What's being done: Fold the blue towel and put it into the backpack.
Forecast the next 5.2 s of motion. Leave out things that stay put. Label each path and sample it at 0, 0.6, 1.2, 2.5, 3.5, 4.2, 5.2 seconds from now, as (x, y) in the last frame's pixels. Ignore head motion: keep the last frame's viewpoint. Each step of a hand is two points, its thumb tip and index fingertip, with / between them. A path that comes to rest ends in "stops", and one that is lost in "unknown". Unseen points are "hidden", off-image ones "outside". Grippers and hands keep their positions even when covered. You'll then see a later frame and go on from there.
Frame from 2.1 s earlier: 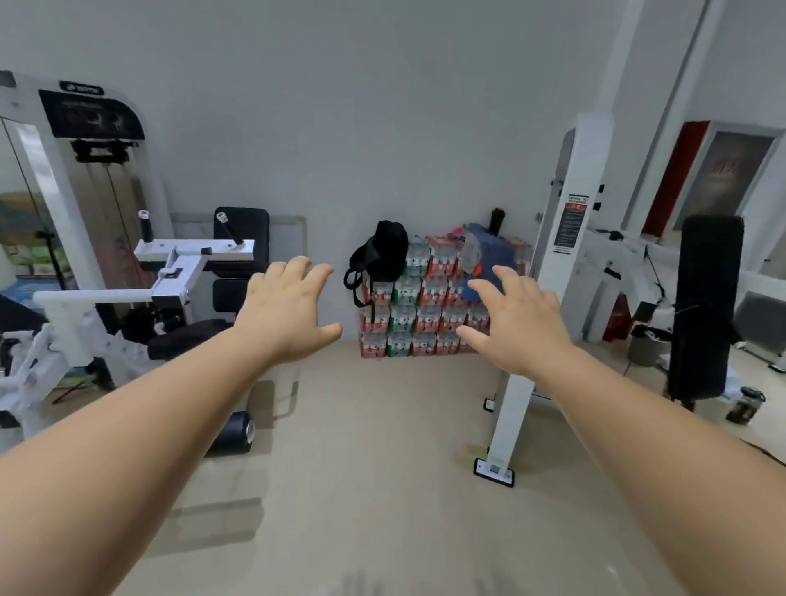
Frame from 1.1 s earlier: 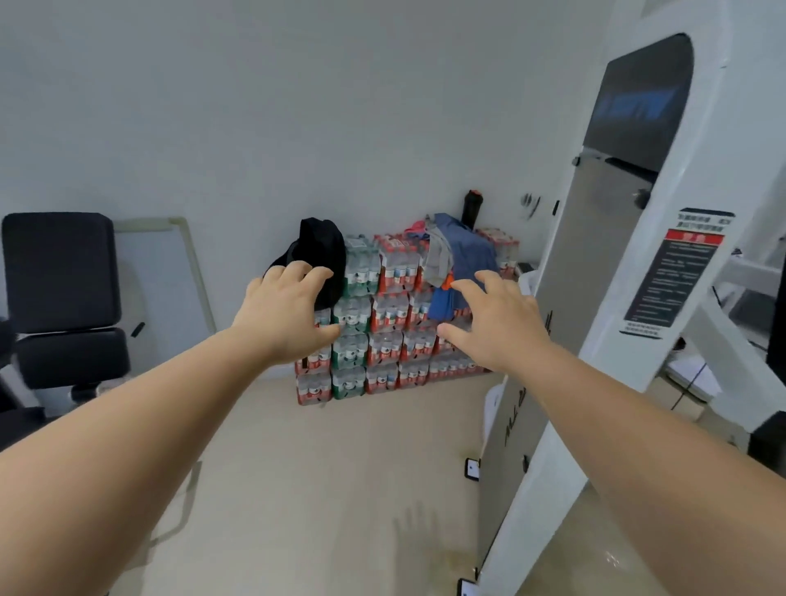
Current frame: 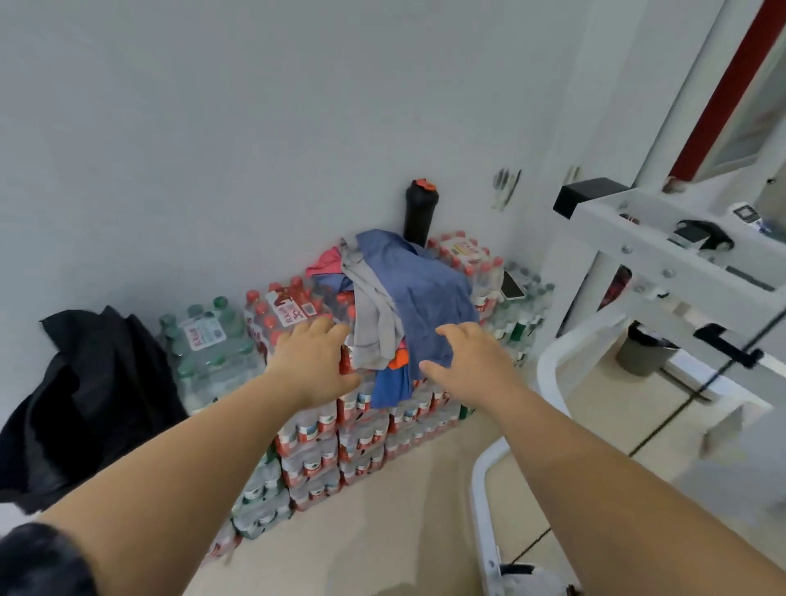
blue towel: (421, 290) (421, 290) (412, 269) (312, 298) (283, 356) (327, 269) (330, 300)
left hand: (364, 373)/(349, 324) (373, 288)/(382, 284) (387, 277)/(384, 285) (277, 260)/(279, 262) (202, 285)/(206, 291) (239, 222)/(232, 224) (347, 328)/(332, 321)
right hand: (422, 361)/(440, 328) (395, 300)/(397, 301) (398, 294)/(401, 302) (342, 271)/(339, 275) (382, 342)/(385, 346) (378, 194)/(381, 193) (394, 298)/(396, 282)

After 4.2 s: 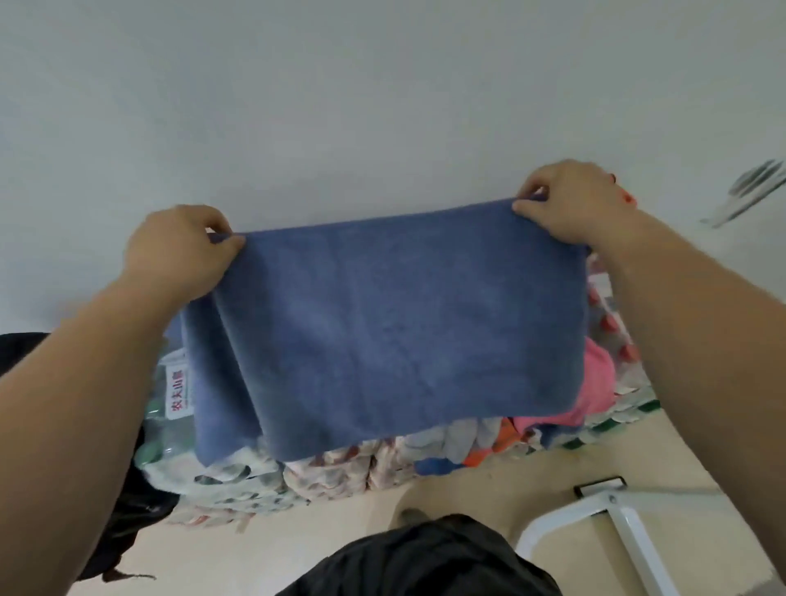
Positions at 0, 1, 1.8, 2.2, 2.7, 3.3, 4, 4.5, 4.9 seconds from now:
blue towel: (387, 326) (394, 343) (388, 348) (389, 339) (403, 356) (418, 345) (357, 350) (326, 360) (315, 360)
left hand: (244, 239)/(233, 237) (399, 434)/(379, 408) (359, 432)/(374, 407) (378, 399)/(377, 400) (394, 426)/(388, 419) (234, 444)/(204, 443) (216, 437)/(212, 428) (185, 465)/(191, 452) (155, 472)/(161, 446)
right hand: (515, 209)/(521, 203) (489, 396)/(498, 359) (538, 382)/(530, 374) (549, 371)/(541, 365) (531, 418)/(539, 385) (322, 408)/(308, 358) (197, 396)/(205, 365) (179, 374)/(206, 344) (157, 362)/(178, 331)

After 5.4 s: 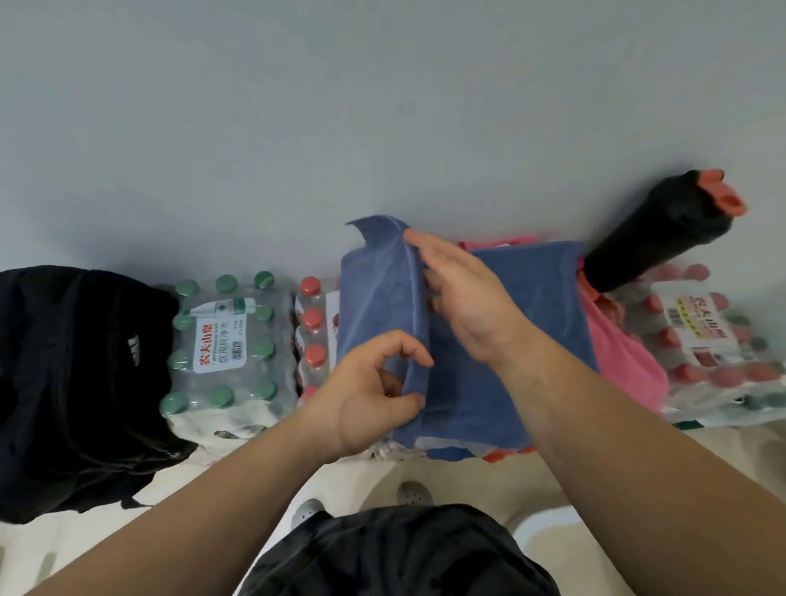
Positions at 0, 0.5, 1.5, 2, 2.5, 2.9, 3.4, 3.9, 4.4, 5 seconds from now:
blue towel: (411, 332) (475, 330) (502, 343) (501, 342) (504, 358) (345, 433) (254, 521) (281, 504) (269, 529) (236, 494)
left hand: (414, 397)/(425, 371) (516, 398)/(534, 380) (428, 286)/(410, 270) (421, 280)/(416, 280) (364, 314)/(376, 307) (205, 442)/(169, 445) (142, 468)/(110, 470) (134, 479)/(105, 488) (131, 487)/(54, 517) (75, 452)/(85, 437)
right hand: (420, 249)/(401, 242) (488, 305)/(492, 276) (567, 253)/(562, 266) (568, 256)/(576, 265) (591, 289)/(610, 286) (479, 359)/(475, 368) (406, 427)/(409, 465) (454, 449)/(466, 459) (437, 437)/(431, 453) (415, 421)/(415, 412)

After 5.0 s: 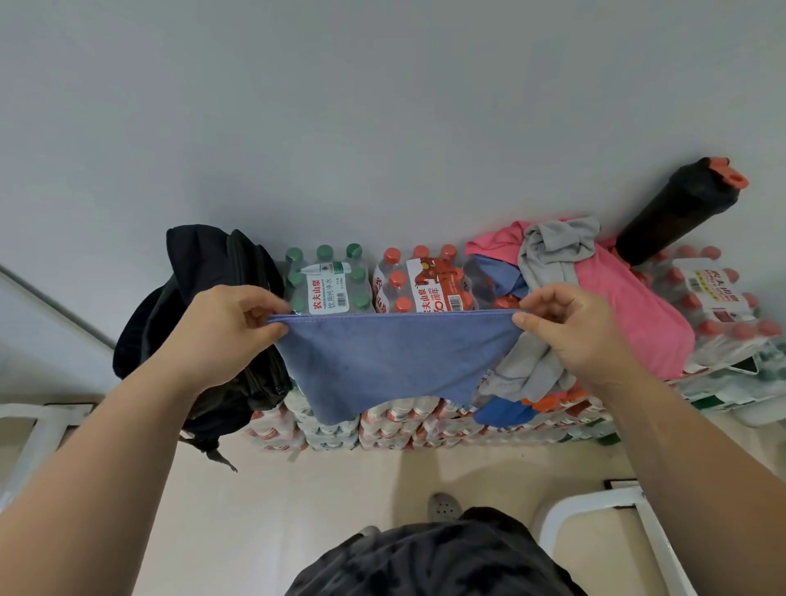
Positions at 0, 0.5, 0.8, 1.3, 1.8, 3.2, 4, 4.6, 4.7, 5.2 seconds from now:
blue towel: (393, 360) (395, 311) (392, 303) (388, 268) (395, 285) (386, 301) (380, 302) (387, 300) (386, 299) (386, 285)
left hand: (283, 326)/(293, 314) (298, 268)/(304, 270) (306, 247)/(309, 250) (315, 217)/(316, 209) (303, 301)/(313, 296) (367, 307)/(341, 276) (342, 313)/(331, 281) (333, 310)/(334, 292) (329, 306)/(333, 286) (343, 278)/(343, 243)
right hand: (515, 316)/(519, 305) (476, 256)/(475, 258) (457, 238)/(457, 238) (457, 215)/(456, 210) (477, 285)/(476, 281) (404, 298)/(413, 264) (378, 306)/(385, 271) (378, 305)/(387, 269) (379, 304)/(387, 269) (386, 292)/(392, 262)

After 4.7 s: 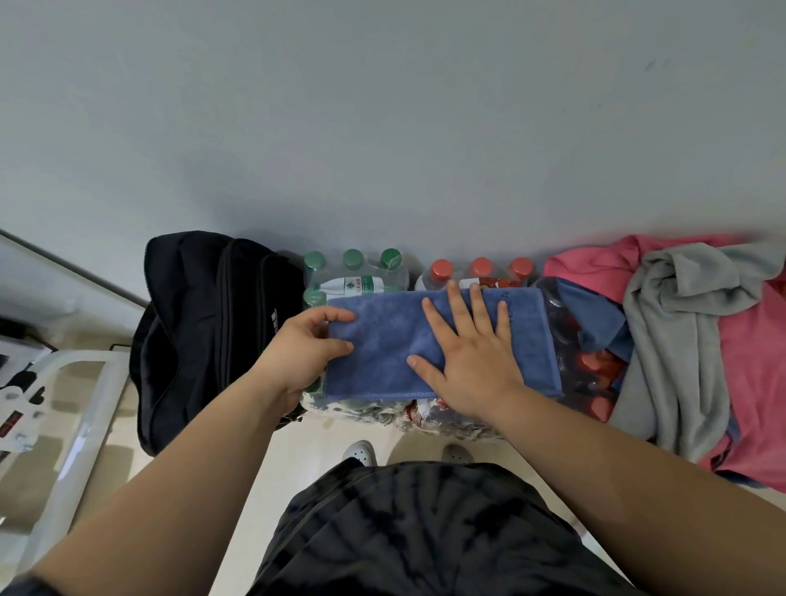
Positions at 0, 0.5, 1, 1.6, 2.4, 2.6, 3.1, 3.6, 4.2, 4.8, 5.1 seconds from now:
blue towel: (424, 345) (423, 334) (501, 338) (524, 342) (496, 344) (491, 346) (491, 373) (482, 345) (481, 334) (503, 343) (489, 346)
left hand: (348, 350)/(355, 322) (363, 328)/(367, 276) (537, 343)/(535, 294) (542, 356)/(524, 294) (485, 369)/(443, 313) (475, 380)/(436, 328) (469, 356)/(455, 290) (458, 327)/(447, 308) (453, 358)/(443, 322) (487, 316)/(477, 279) (482, 321)/(468, 279)
right hand: (413, 353)/(430, 296) (422, 343)/(437, 289) (549, 350)/(537, 322) (544, 371)/(540, 343) (508, 344)/(483, 298) (507, 351)/(491, 302) (515, 358)/(512, 318) (502, 344)/(491, 292) (517, 387)/(504, 330) (526, 348)/(512, 333) (505, 320)/(508, 279)

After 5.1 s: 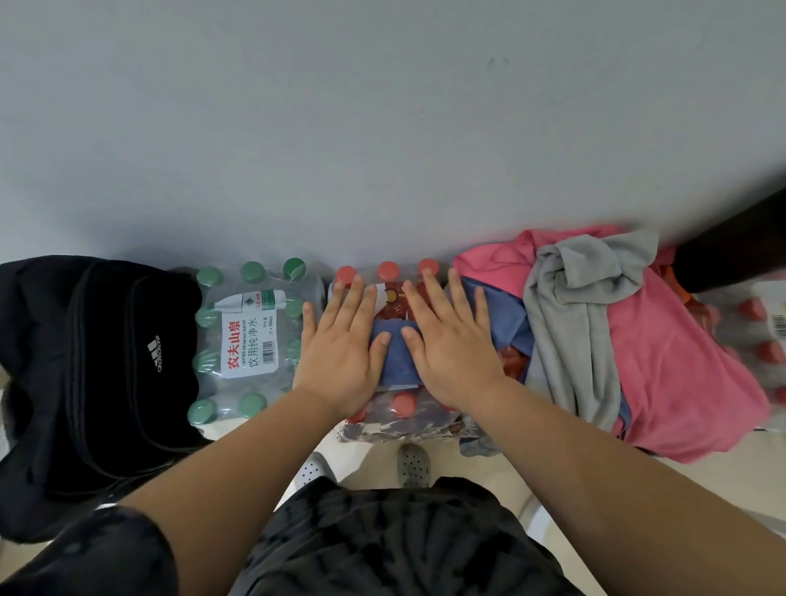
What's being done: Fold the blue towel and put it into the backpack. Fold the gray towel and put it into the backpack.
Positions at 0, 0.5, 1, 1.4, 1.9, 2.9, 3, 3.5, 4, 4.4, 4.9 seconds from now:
blue towel: (395, 354) (396, 352) (329, 360) outside outside (153, 341) (163, 336) (170, 340) (143, 353) (143, 353) hidden
black backpack: (92, 387) (92, 387) (92, 387) (92, 387) (57, 377) (158, 380) (163, 379) (183, 374) (191, 367) (123, 339) (123, 339)
left hand: (383, 329)/(371, 285) (395, 362)/(380, 296) (333, 377)/(337, 279) outside outside/(1, 412) (137, 347)/(144, 315) (144, 346)/(151, 316) (164, 363)/(168, 326) (5, 381)/(7, 342) (186, 378)/(196, 320) (505, 362)/(495, 314)
right hand: (408, 326)/(412, 282) (407, 357)/(405, 303) (350, 333)/(340, 243) outside/(14, 302) (57, 431)/(60, 391) (130, 391)/(84, 311) (134, 393)/(93, 313) (131, 400)/(97, 316) (91, 404)/(108, 352) (272, 387)/(286, 329) (564, 375)/(567, 325)

